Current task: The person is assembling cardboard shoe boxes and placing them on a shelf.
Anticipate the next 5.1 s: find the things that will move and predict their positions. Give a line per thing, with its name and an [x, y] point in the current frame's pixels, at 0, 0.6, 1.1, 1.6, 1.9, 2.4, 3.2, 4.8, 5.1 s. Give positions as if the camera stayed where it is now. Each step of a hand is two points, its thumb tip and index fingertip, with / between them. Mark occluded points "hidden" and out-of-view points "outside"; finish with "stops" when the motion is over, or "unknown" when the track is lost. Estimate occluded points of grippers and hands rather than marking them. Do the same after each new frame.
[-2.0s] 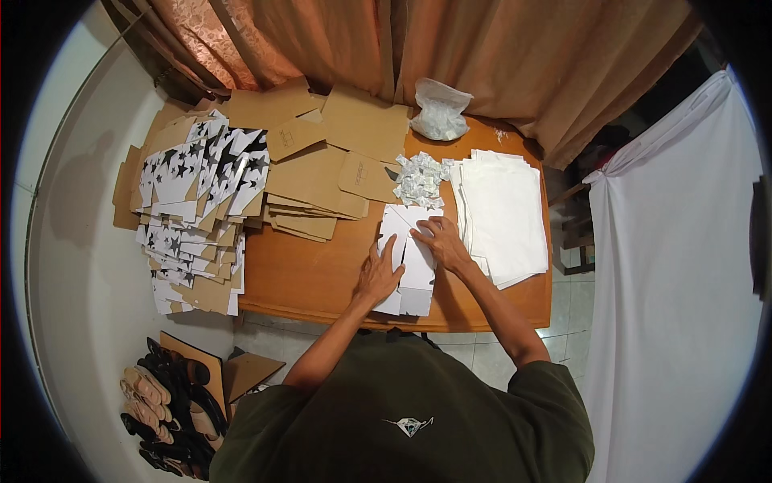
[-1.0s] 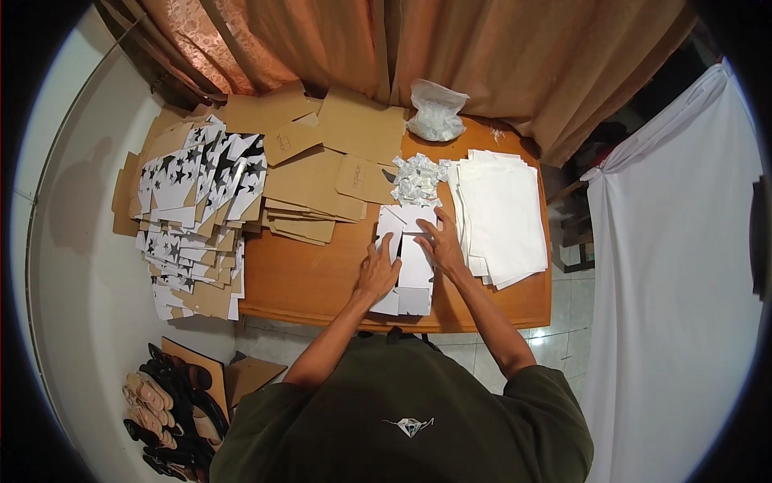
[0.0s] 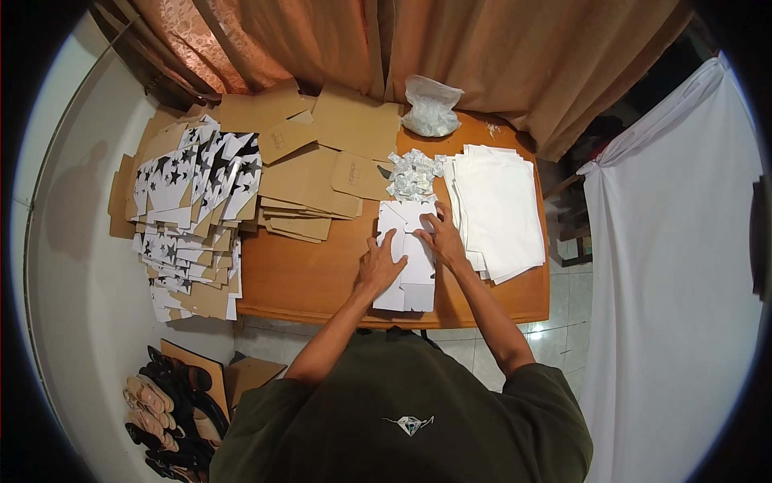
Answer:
left hand: [405, 259]/[392, 231] [411, 261]/[393, 232] [401, 270]/[388, 231] [404, 282]/[396, 234] [401, 276]/[386, 228] [404, 269]/[390, 237] [403, 267]/[389, 235] [406, 272]/[391, 240] [400, 266]/[394, 233]
right hand: [417, 233]/[422, 217] [416, 235]/[419, 220] [424, 262]/[435, 244] [413, 282]/[437, 258] [419, 280]/[446, 254] [413, 288]/[424, 280] [425, 306]/[431, 302] [410, 278]/[432, 269] [420, 283]/[442, 260]

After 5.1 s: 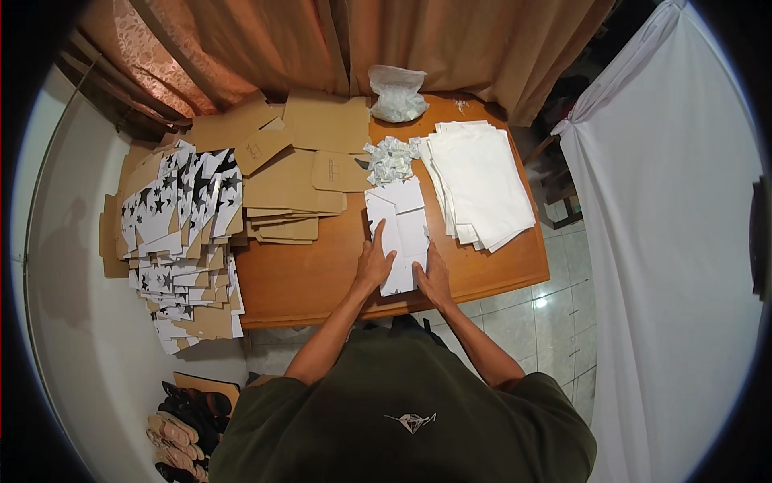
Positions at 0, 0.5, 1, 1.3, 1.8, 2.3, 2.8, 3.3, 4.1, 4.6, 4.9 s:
white shoe box with black stars: [398, 235] [389, 235] [389, 234] [373, 228] [380, 230] [380, 231] [381, 237] [381, 243] [381, 241] [381, 239] [381, 247]
left hand: [393, 252]/[381, 221] [415, 252]/[372, 217] [385, 247]/[348, 225] [365, 247]/[347, 234] [329, 271]/[327, 262] [321, 244]/[333, 212] [330, 206]/[322, 204] [328, 215]/[321, 214] [348, 279]/[331, 253] [370, 275]/[366, 258] [387, 280]/[374, 268]
right hand: [415, 264]/[432, 238] [413, 252]/[427, 239] [411, 249]/[425, 234] [402, 247]/[401, 227] [412, 270]/[404, 257] [434, 227]/[428, 208] [430, 199]/[438, 191] [430, 205]/[434, 200] [427, 264]/[434, 242] [405, 273]/[406, 252] [390, 282]/[398, 269]

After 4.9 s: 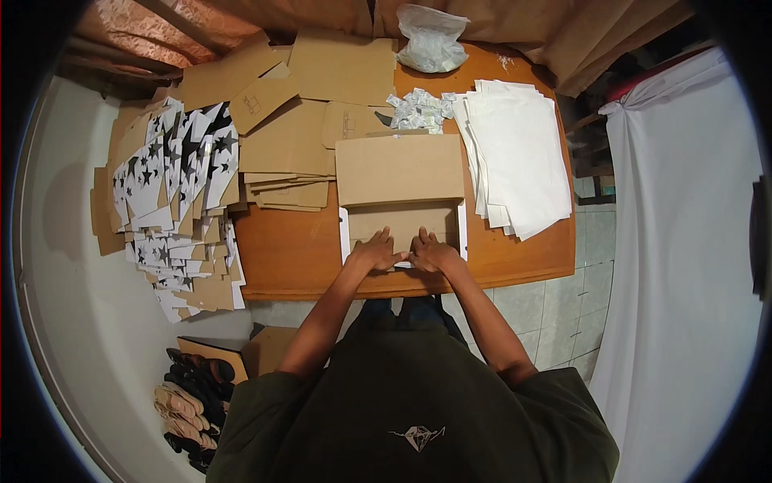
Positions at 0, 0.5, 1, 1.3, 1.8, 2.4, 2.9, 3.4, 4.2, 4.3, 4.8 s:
white tissue paper sheet: [521, 159] [521, 159] [521, 159] [521, 159] [521, 159] [522, 166] [511, 171] [523, 165] [511, 164] [504, 177] [446, 220]
left hand: [405, 254]/[392, 235] [406, 256]/[392, 238] [407, 239]/[398, 220] [412, 199]/[414, 187] [492, 217]/[489, 205] [507, 194]/[494, 189] [492, 186]/[476, 166] [498, 169]/[484, 155] [503, 189]/[491, 181] [501, 205]/[487, 192] [390, 251]/[378, 243]
right hand: [408, 256]/[418, 240] [407, 258]/[418, 240] [433, 243]/[434, 223] [487, 238]/[499, 214] [543, 231]/[550, 211] [552, 191]/[555, 175] [533, 184]/[544, 165] [551, 162]/[551, 162] [565, 188]/[546, 177] [552, 201]/[537, 182] [515, 218]/[508, 188]

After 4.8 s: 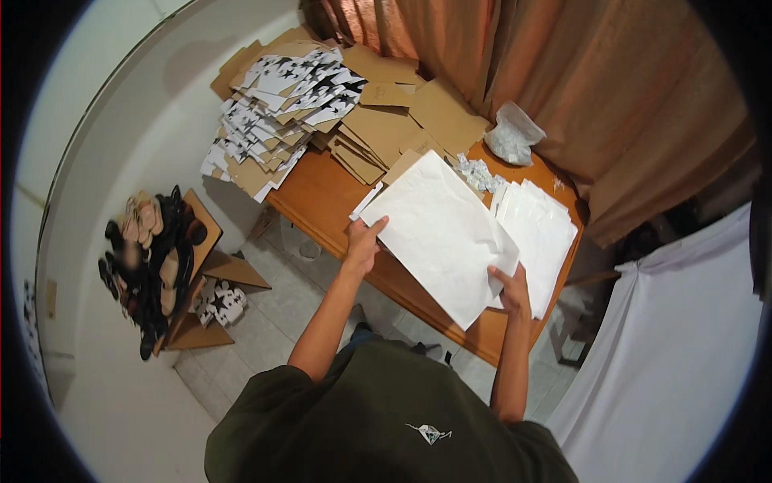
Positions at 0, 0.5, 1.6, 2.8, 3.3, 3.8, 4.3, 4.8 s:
white tissue paper sheet: [439, 235] [418, 223] [410, 224] [403, 250] [401, 250] [397, 245] [397, 225] [397, 225]
left hand: [388, 218]/[385, 213] [361, 212]/[359, 205] [385, 225]/[398, 211] [381, 251]/[410, 230] [373, 246]/[406, 230] [371, 238]/[402, 228] [425, 200]/[431, 192] [461, 172]/[462, 170]
right hand: [489, 266]/[497, 248] [474, 244]/[493, 242] [425, 249]/[430, 233] [417, 261]/[423, 242] [420, 263]/[424, 239] [418, 257]/[421, 233] [437, 218]/[446, 213] [475, 193]/[480, 191]

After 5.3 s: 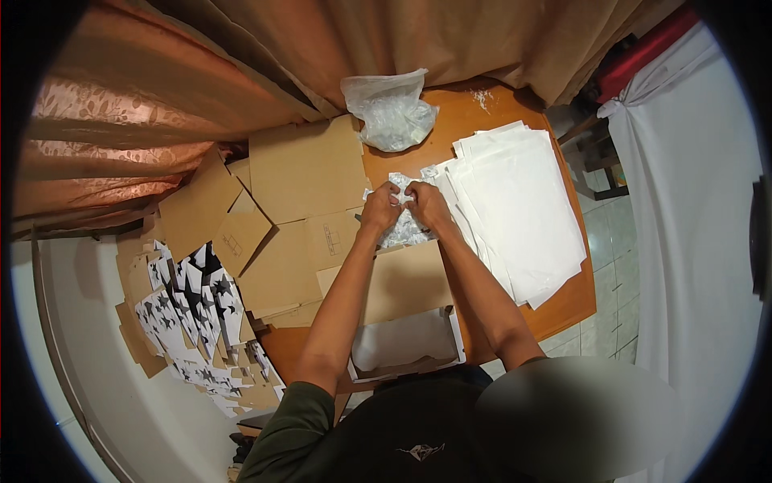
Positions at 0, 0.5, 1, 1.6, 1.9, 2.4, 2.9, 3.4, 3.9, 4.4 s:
white shoe box with black stars: [399, 314] [399, 314] [399, 314] [392, 319] [395, 311] [384, 347] [391, 339] [392, 324] stops
small silica gel packet: [404, 197] [399, 216] [390, 344] [383, 374] [383, 374] [383, 374] hidden hidden hidden hidden
left hand: [403, 208]/[396, 197] [402, 212]/[396, 206] [396, 326]/[392, 317] [365, 278]/[353, 250] [363, 276]/[358, 233] [366, 320]/[355, 298] [382, 361]/[380, 351] [381, 350]/[385, 344] [385, 347]/[384, 341] [382, 343]/[385, 337]
right hand: [409, 203]/[410, 194] [404, 207]/[405, 200] [403, 322]/[404, 313] [396, 274]/[392, 246] [402, 270]/[388, 223] [401, 311]/[398, 294] [418, 357]/[415, 350] [424, 349]/[416, 344] [414, 348]/[413, 341] [413, 350]/[414, 343]

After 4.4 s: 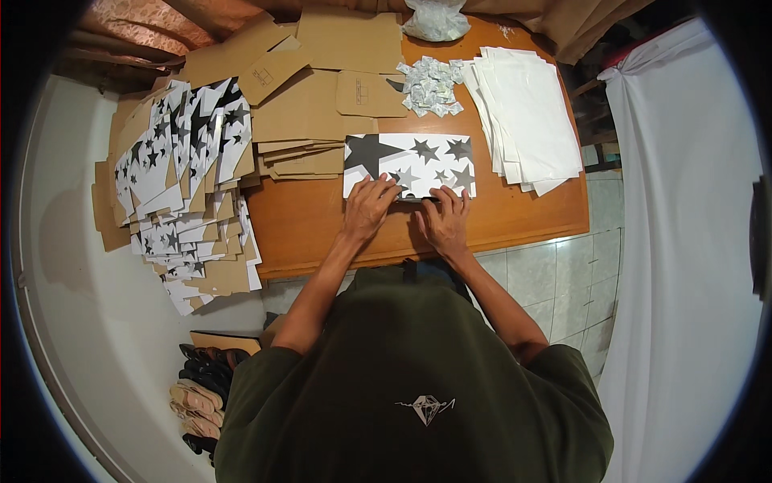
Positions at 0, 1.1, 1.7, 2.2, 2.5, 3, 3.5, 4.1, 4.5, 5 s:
white shoe box with black stars: [409, 168] [411, 169] [410, 171] [410, 171] [410, 171] [409, 169] [410, 172] [407, 174] [415, 211] [371, 416]
left hand: [390, 197]/[397, 188] [391, 200]/[398, 191] [396, 205]/[400, 192] [397, 207]/[400, 194] [399, 205]/[400, 194] [400, 201]/[400, 193] [429, 213]/[418, 187] [477, 223]/[435, 213] [450, 248]/[414, 253] [426, 397]/[395, 430]
right hand: [421, 213]/[425, 201] [424, 213]/[419, 202] [429, 220]/[420, 203] [428, 212]/[420, 197] [419, 206]/[421, 197] [418, 203]/[421, 196] [451, 168]/[453, 142] [468, 174]/[449, 147] [469, 218]/[447, 190] [428, 352]/[396, 379]

